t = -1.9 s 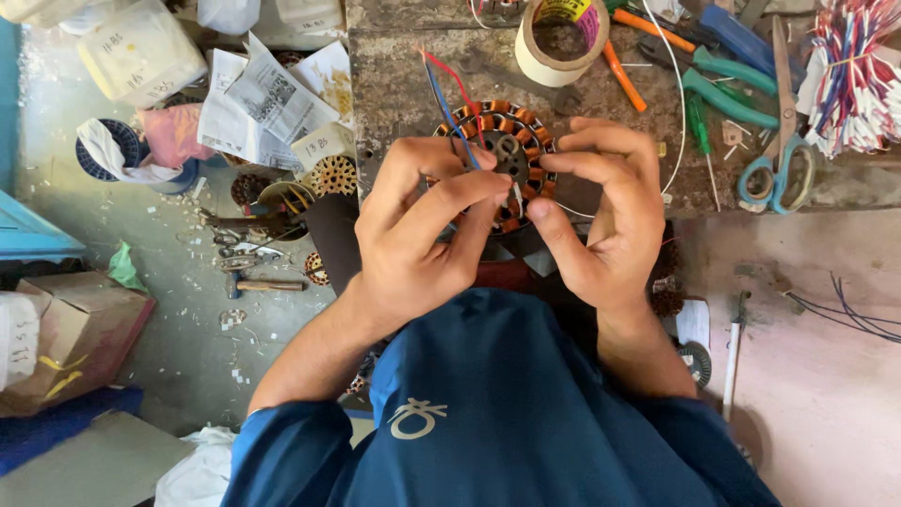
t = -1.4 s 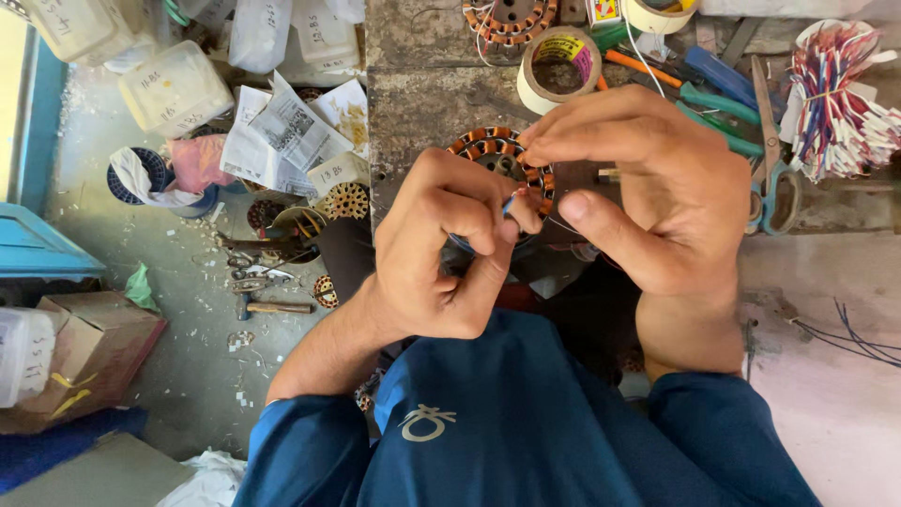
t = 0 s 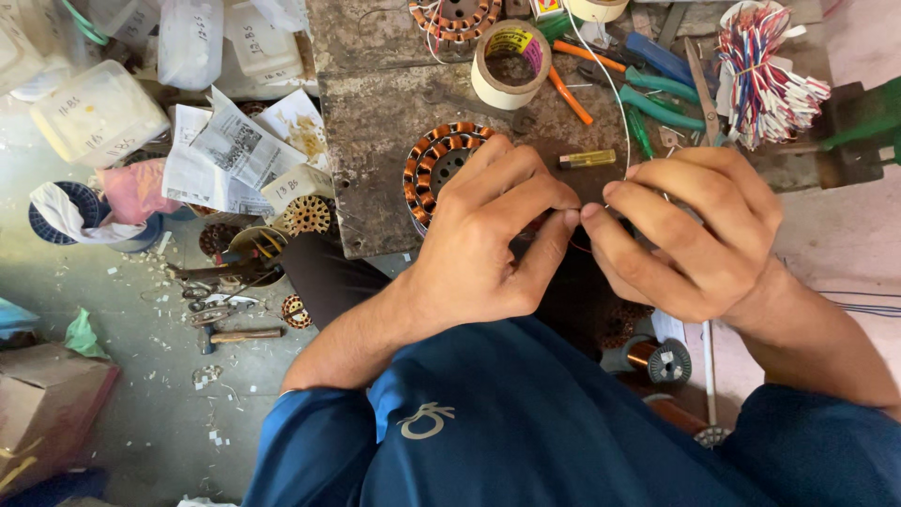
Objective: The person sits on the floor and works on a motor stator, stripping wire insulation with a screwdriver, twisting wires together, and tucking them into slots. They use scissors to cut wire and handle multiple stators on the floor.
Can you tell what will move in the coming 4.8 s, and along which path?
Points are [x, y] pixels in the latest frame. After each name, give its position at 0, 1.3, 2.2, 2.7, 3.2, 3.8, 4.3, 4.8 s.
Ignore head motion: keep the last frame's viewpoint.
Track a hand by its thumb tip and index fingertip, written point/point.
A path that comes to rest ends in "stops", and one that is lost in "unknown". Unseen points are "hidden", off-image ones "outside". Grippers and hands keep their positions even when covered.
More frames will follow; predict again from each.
red, blue and black lead wires: [579, 214] [565, 215] [583, 208] [579, 219] [581, 215] [583, 213] [555, 206] [525, 199]
left hand: [568, 217]/[572, 209] [550, 205]/[556, 193] [556, 216]/[572, 191] [567, 227]/[576, 206] [561, 210]/[571, 197] [555, 216]/[573, 192] [555, 238]/[579, 212] [520, 231]/[518, 200]
right hand: [596, 209]/[591, 209] [576, 180]/[581, 188] [598, 205]/[616, 188] [578, 218]/[597, 208] [586, 201]/[602, 186] [594, 216]/[598, 210] [593, 226]/[593, 232] unknown

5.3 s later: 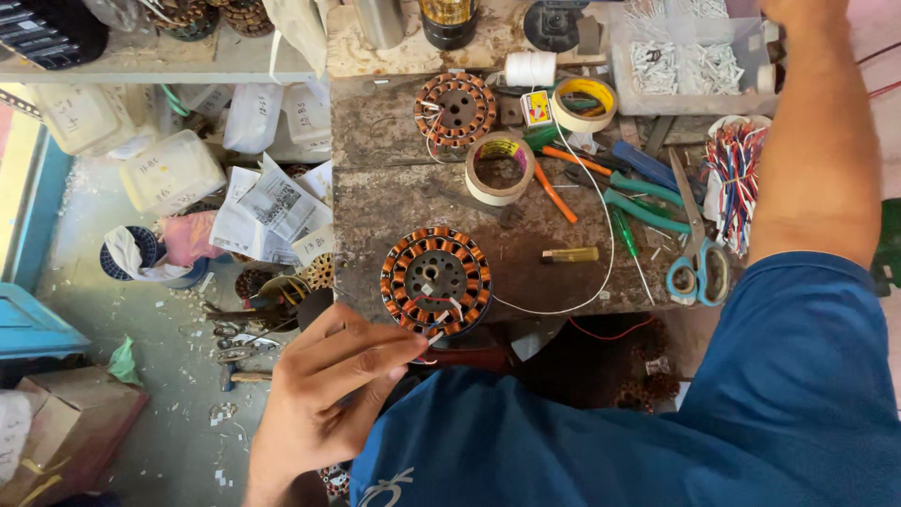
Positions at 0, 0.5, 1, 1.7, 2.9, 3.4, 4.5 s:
red, blue and black lead wires: [434, 335] [399, 345] [415, 333] [433, 339] [429, 319] [437, 334] hidden
left hand: [406, 367]/[417, 343] [386, 351]/[383, 334] [410, 334]/[404, 324] [435, 343]/[425, 328] [410, 304]/[403, 300] [420, 332]/[411, 313] [436, 340]/[414, 308]
right hand: [586, 86]/[595, 77] [599, 110]/[610, 93] [526, 241]/[536, 200] [442, 336]/[447, 330] [462, 337]/[476, 329] [457, 339]/[469, 328] [409, 324]/[419, 313]

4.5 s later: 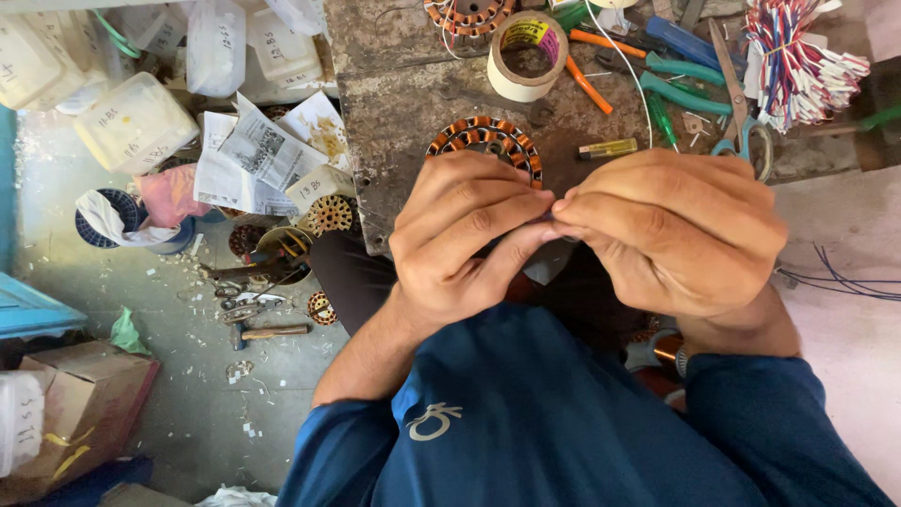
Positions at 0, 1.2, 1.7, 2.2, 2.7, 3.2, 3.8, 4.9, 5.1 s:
red, blue and black lead wires: hidden [499, 166] [507, 158] [527, 190] [519, 160] [519, 164] [525, 165] [517, 169] [518, 169]
left hand: [562, 234]/[543, 199] [512, 198]/[493, 183] [513, 208]/[496, 186] [499, 205]/[499, 191] [498, 207]/[497, 194] [504, 208]/[499, 194] [505, 206]/[500, 192] [504, 207]/[496, 195] [503, 207]/[493, 196]
right hand: [549, 215]/[568, 198] [502, 119]/[487, 115] [546, 155]/[531, 139] [542, 231]/[530, 209] [525, 175]/[526, 162] [521, 185]/[525, 175] [522, 189]/[525, 178] [521, 182]/[518, 178] [511, 185]/[512, 176]

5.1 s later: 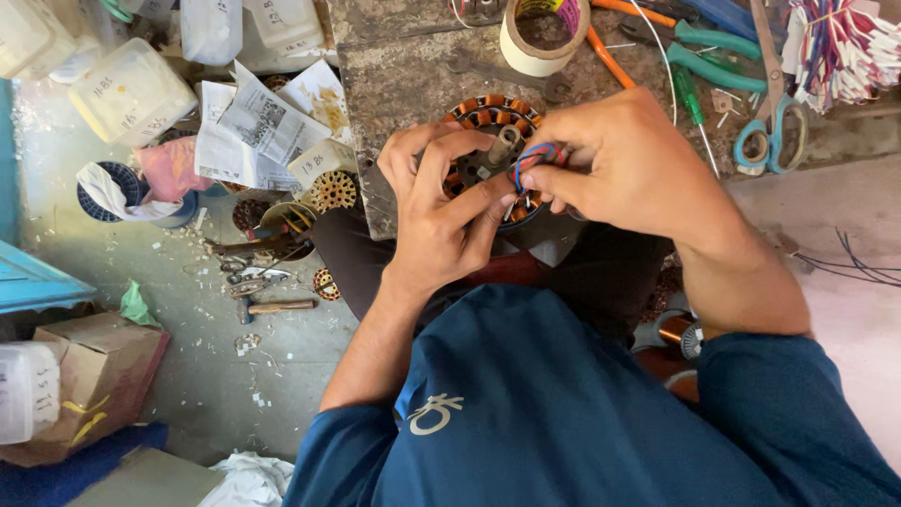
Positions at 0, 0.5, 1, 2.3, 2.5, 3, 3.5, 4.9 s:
red, blue and black lead wires: [535, 158] [537, 186] [530, 184] [534, 159] [531, 160] [538, 167] [511, 172] [534, 223]
left hand: [517, 199]/[506, 188] [514, 202]/[507, 188] [514, 202]/[507, 190] [518, 200]/[510, 187] [517, 198]/[511, 185] [515, 198]/[511, 187] [513, 199]/[506, 185] [516, 201]/[521, 176]
right hand: [527, 176]/[527, 165] [530, 202]/[529, 181] [542, 192]/[536, 174] [527, 177]/[544, 164] [526, 180]/[544, 167] [547, 184]/[540, 176] [522, 180]/[533, 165] [554, 272]/[565, 263]

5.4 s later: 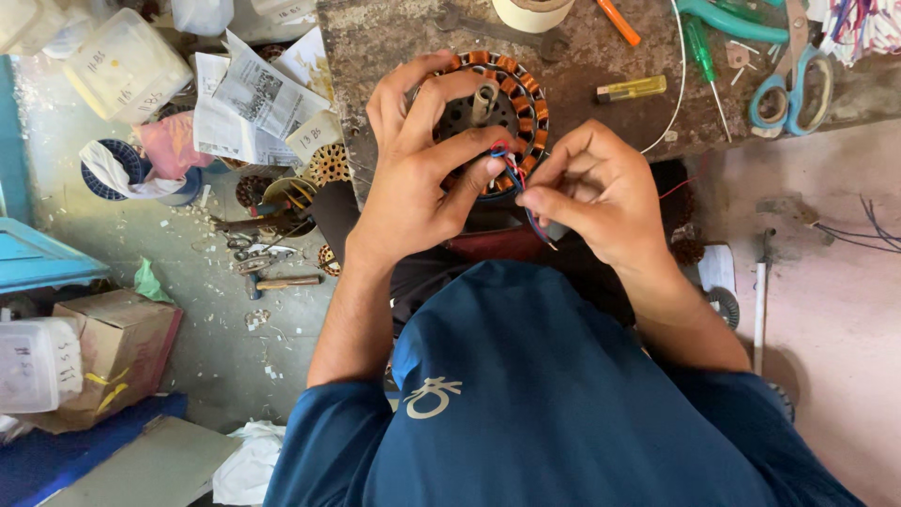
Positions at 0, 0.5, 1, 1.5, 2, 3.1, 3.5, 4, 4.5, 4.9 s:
copper-wound motor stator: [480, 120] [483, 123] [480, 125] [482, 124] [481, 121] [470, 127] [474, 145] [473, 135] [477, 126] [470, 130]
red, blue and black lead wires: [524, 194] [538, 196] [516, 208] [534, 196] [527, 199] [511, 141] [414, 214] [422, 133] [422, 133] [460, 185]
left hand: [502, 168]/[503, 143] [505, 173]/[503, 146] [502, 172]/[503, 148] [505, 172]/[503, 149] [498, 163]/[504, 139] [480, 154]/[462, 45] [473, 174]/[506, 99] [458, 152]/[467, 84] [464, 145]/[454, 81] [484, 185]/[465, 154]
right hand: [533, 192]/[555, 171] [572, 214]/[606, 198] [510, 208]/[525, 189] [538, 219]/[551, 213] [511, 229]/[528, 191] [520, 143]/[514, 127] [518, 171]/[536, 137] [472, 211]/[481, 161] [489, 195]/[491, 158] [508, 170]/[520, 132]

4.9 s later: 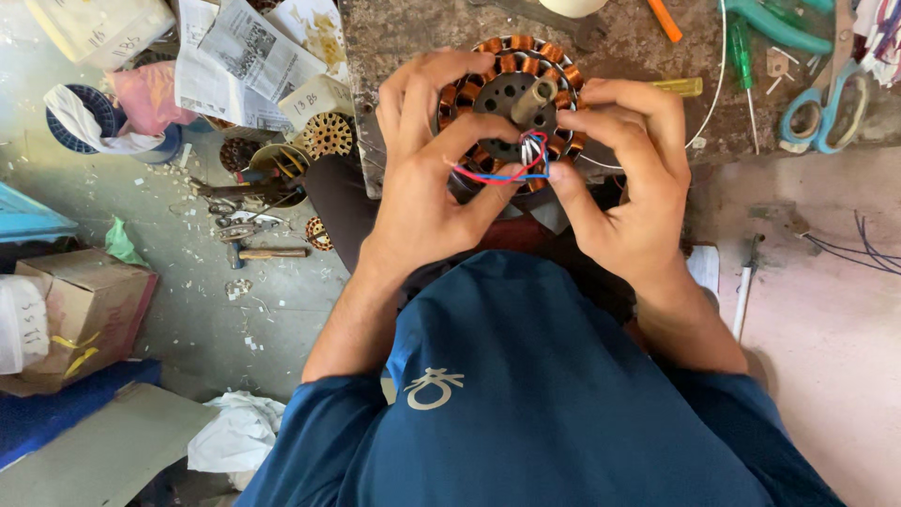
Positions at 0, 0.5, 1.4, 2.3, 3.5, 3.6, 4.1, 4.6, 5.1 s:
copper-wound motor stator: [512, 113] [515, 110] [515, 112] [513, 110] [519, 111] [521, 110] [522, 107] [536, 103] [536, 103]
red, blue and black lead wires: [504, 175] [564, 223] [546, 223] [491, 185] [467, 157] [467, 148] [479, 154] [561, 191] [595, 212]
left hand: [518, 174]/[505, 140] [528, 182]/[513, 163] [522, 160]/[540, 131] [515, 140]/[514, 110] [509, 140]/[504, 94] [510, 141]/[504, 94] [506, 151]/[494, 103] [583, 205]/[591, 167] [588, 325]/[609, 306]
right hand: [549, 161]/[570, 120] [562, 140]/[558, 134] [554, 166]/[564, 143] [536, 138]/[552, 132] [532, 175]/[538, 164] [532, 173]/[537, 162] [533, 167]/[535, 136] [568, 184]/[580, 156] [781, 71]/[787, 56]

